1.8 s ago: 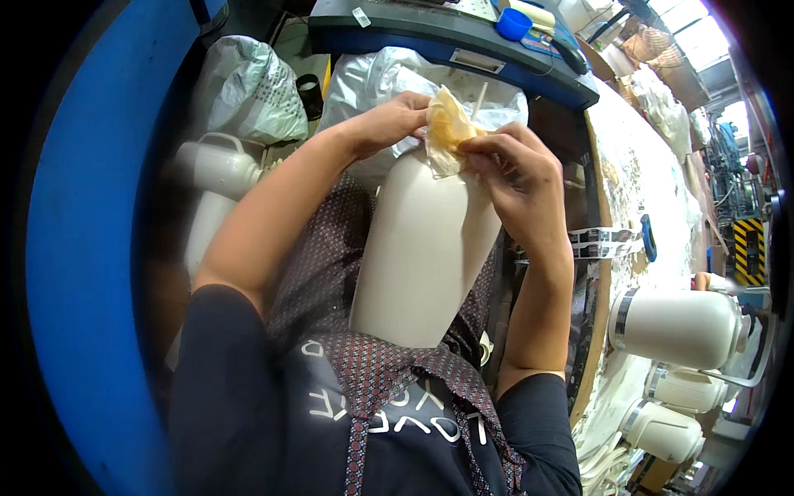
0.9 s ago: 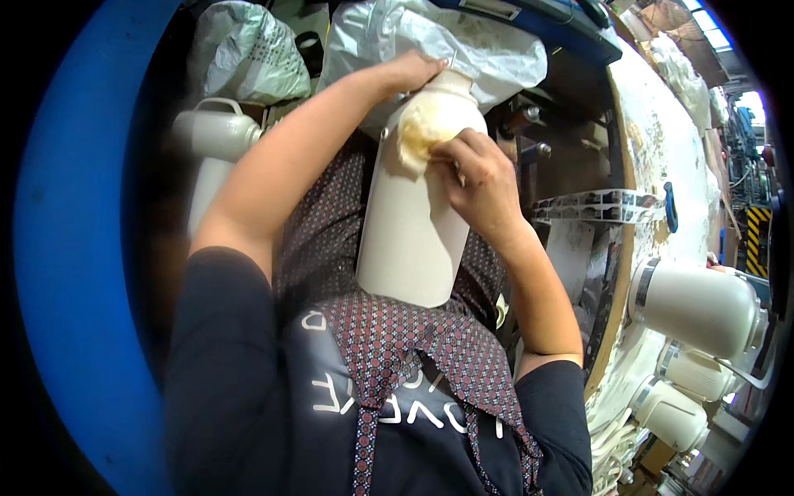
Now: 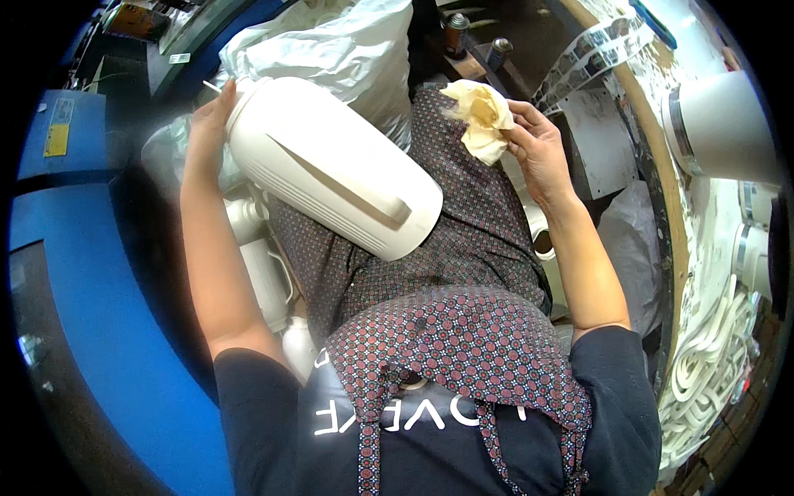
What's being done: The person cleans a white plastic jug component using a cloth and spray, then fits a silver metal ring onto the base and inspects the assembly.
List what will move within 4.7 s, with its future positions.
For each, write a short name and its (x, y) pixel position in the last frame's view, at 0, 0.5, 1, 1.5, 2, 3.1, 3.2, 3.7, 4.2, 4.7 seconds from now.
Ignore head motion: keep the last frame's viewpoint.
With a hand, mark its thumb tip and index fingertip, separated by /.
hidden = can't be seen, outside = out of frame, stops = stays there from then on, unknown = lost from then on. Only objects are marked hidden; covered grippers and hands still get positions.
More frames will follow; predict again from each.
white plastic jug shell with side handle: (330, 165) (331, 160) (337, 158) (336, 159) (367, 145) (238, 320) (244, 333) stops
yellowish stained cloth: (479, 118) (434, 178) (422, 219) (417, 210) (423, 197) (404, 158) (391, 164) (382, 151) (366, 157) (373, 155)
white plastic jug shell with side handle: (243, 216) (243, 216) (243, 216) (243, 216) (243, 216) (243, 216) (243, 216) (243, 216) (221, 235) (221, 228)
left hand: (232, 87)/(247, 98) (250, 70)/(264, 80) (267, 67)/(272, 75) (270, 67)/(273, 75) (285, 63)/(294, 65) (255, 369)/(261, 359) (266, 375)/(272, 368) (240, 232)/(225, 241) (232, 222)/(226, 227) (240, 230)/(233, 232)
right hand: (501, 122)/(494, 106) (458, 172)/(455, 169) (424, 218)/(427, 209) (416, 196)/(416, 192) (427, 181)/(431, 174) (413, 144)/(412, 139) (400, 150)/(398, 146) (387, 140)/(388, 137) (369, 148)/(371, 142) (375, 145)/(374, 139)

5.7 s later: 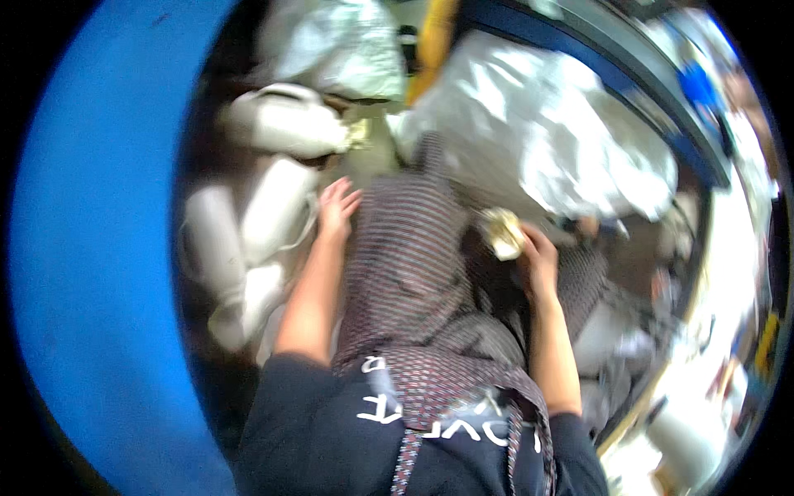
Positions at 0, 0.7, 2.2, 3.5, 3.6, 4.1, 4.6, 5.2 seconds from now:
yellowish stained cloth: (501, 232) (588, 132) (496, 101) (374, 163) (374, 163) (337, 138) (415, 241) (494, 260)
left hand: (341, 179)/(339, 175) (399, 250)/(395, 215) (576, 171)/(595, 152) (369, 173)/(358, 171) (367, 173)/(363, 176) (338, 150)/(334, 152) (368, 257)/(371, 250) (207, 275)/(196, 291)
right hand: (520, 236)/(515, 225) (640, 177)/(642, 162) (660, 91)/(670, 73) (605, 184)/(638, 175) (604, 179)/(639, 170) (574, 184)/(606, 158) (445, 274)/(458, 219) (515, 271)/(514, 265)

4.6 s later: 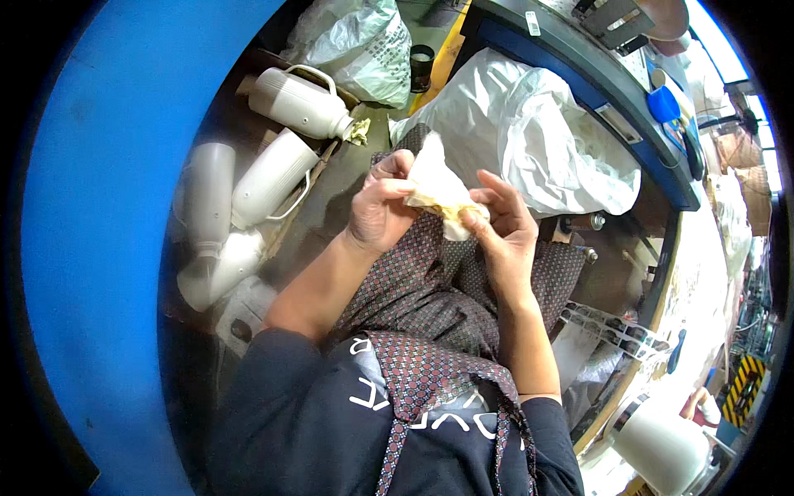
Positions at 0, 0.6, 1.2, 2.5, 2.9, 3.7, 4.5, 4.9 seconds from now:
white plastic jug shell with side handle: (208, 198) (208, 198) (190, 186) (259, 259) (279, 249) (404, 250) (403, 255) (420, 256)
yellowish stained cloth: (439, 188) (481, 244) (484, 223) (501, 228) (501, 231) (511, 227) (476, 195) (469, 184)
left hand: (407, 186)/(410, 181) (188, 232)/(172, 247) (187, 234)/(192, 240) (224, 251)/(221, 243) (223, 267)/(222, 250) (346, 312)/(345, 258) (362, 350)/(364, 270) (360, 353)/(368, 267)
right hand: (461, 217)/(476, 176) (501, 252)/(500, 247) (504, 228)/(504, 224) (534, 240)/(531, 231) (529, 240)/(526, 231) (526, 247)/(530, 235) (482, 221)/(487, 216) (488, 202)/(491, 196)

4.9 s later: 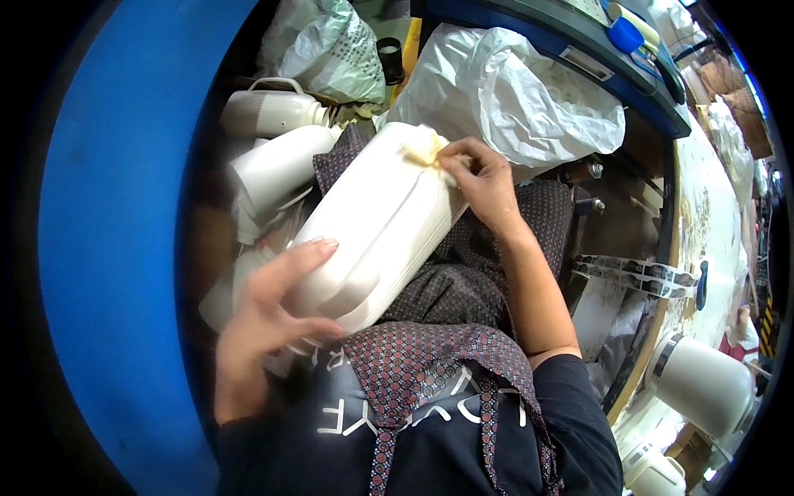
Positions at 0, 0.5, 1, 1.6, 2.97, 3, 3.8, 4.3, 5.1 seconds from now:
white plastic jug shell with side handle: (376, 227) (379, 221) (353, 197) (441, 231) (471, 219) (470, 219) (453, 190) (446, 188) (513, 224)
yellowish stained cloth: (426, 150) (483, 175) (532, 217) (418, 158) (527, 122) (518, 120) (555, 82) stops
white plastic jug shell with side handle: (280, 165) (280, 165) (280, 165) (280, 165) (280, 165) (280, 165) (280, 165) (280, 165) (246, 218)
left hand: (330, 329)/(323, 246) (242, 288)/(277, 263) (205, 183)/(241, 136) (375, 128)/(410, 94) (450, 129)/(477, 93) (452, 126)/(476, 91) (420, 98)/(439, 100) (397, 127)/(368, 97) (219, 209)/(219, 215)
right hand: (446, 161)/(449, 155) (505, 197)/(509, 189) (551, 232)/(554, 223) (453, 193)/(459, 177) (530, 135)/(541, 134) (519, 143)/(532, 138) (551, 90)/(561, 83) (468, 83)/(462, 87) (638, 159)/(610, 153)

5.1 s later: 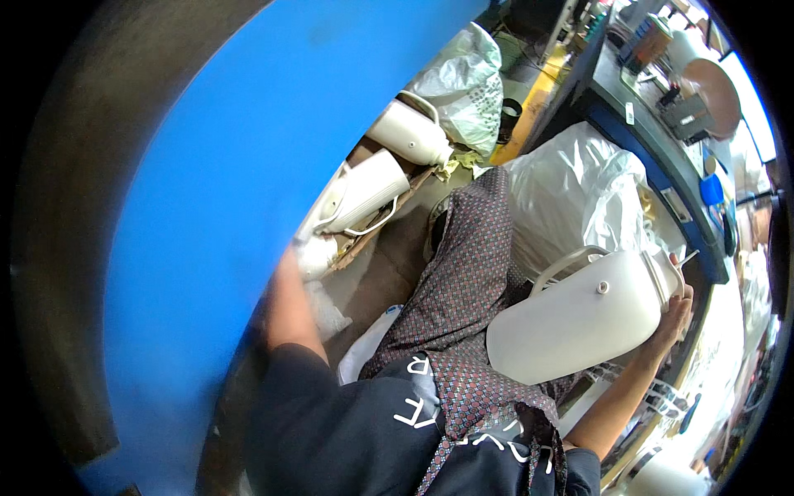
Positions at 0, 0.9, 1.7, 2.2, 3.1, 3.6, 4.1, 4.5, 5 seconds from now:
white plastic jug shell with side handle: (581, 316) (590, 327) (643, 353) (618, 275) (613, 347) (668, 304) (561, 240) (578, 329) (549, 291)
white plastic jug shell with side handle: (323, 205) (315, 174) stops
left hand: (302, 183)/(297, 188) (522, 219)/(518, 175) (670, 317)/(692, 193) (635, 204)/(654, 188) (627, 357)/(707, 294) (672, 288)/(682, 233) (545, 142)/(565, 159) (565, 204)/(576, 217) (509, 168)/(513, 154)
right hand: (689, 298)/(670, 285) (680, 278)/(663, 248) (683, 289)/(675, 250) (640, 220)/(641, 206) (637, 375)/(644, 359) (691, 372)/(715, 323) (674, 370)/(675, 362) (555, 327)/(556, 313) (549, 356)/(537, 352)

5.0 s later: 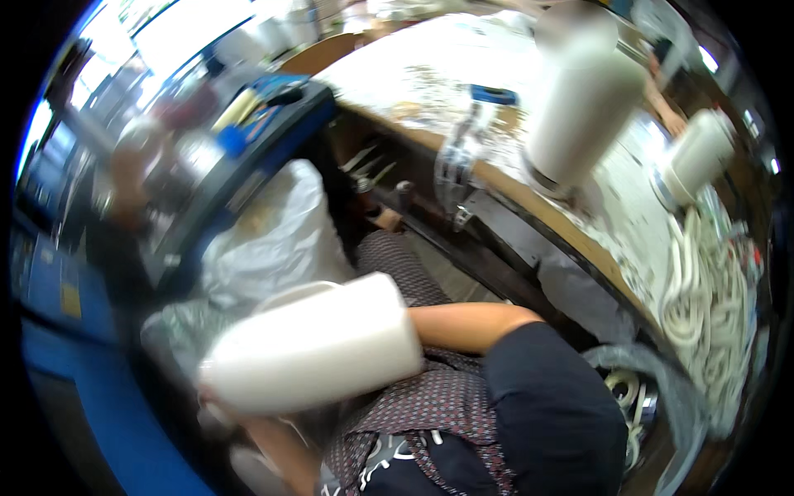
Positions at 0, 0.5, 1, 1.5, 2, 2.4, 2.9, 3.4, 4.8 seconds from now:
white plastic jug shell with side handle: (313, 347) (286, 319) (250, 371) (253, 404) (256, 424) (277, 443) stops
white jug with carry handle and silver base ring: (583, 118) (583, 118) (583, 118) (583, 118) (583, 118) (583, 118) (557, 104) (328, 293) (270, 355)
left hand: (220, 376)/(216, 361) (205, 291)/(216, 287) (210, 442)/(220, 420) (228, 472)/(227, 461) (219, 454)/(214, 455) (300, 426)/(292, 426) (261, 404)/(231, 398) (202, 254)/(187, 228) (174, 410)/(164, 382)
right hand: (363, 357)/(365, 363) (260, 72)/(246, 41) (365, 251)/(364, 253) (341, 306)/(338, 301) (393, 283)/(389, 275) (610, 34)/(612, 21) (568, 6)/outside (237, 254)/(228, 220) (349, 302)/(349, 301)

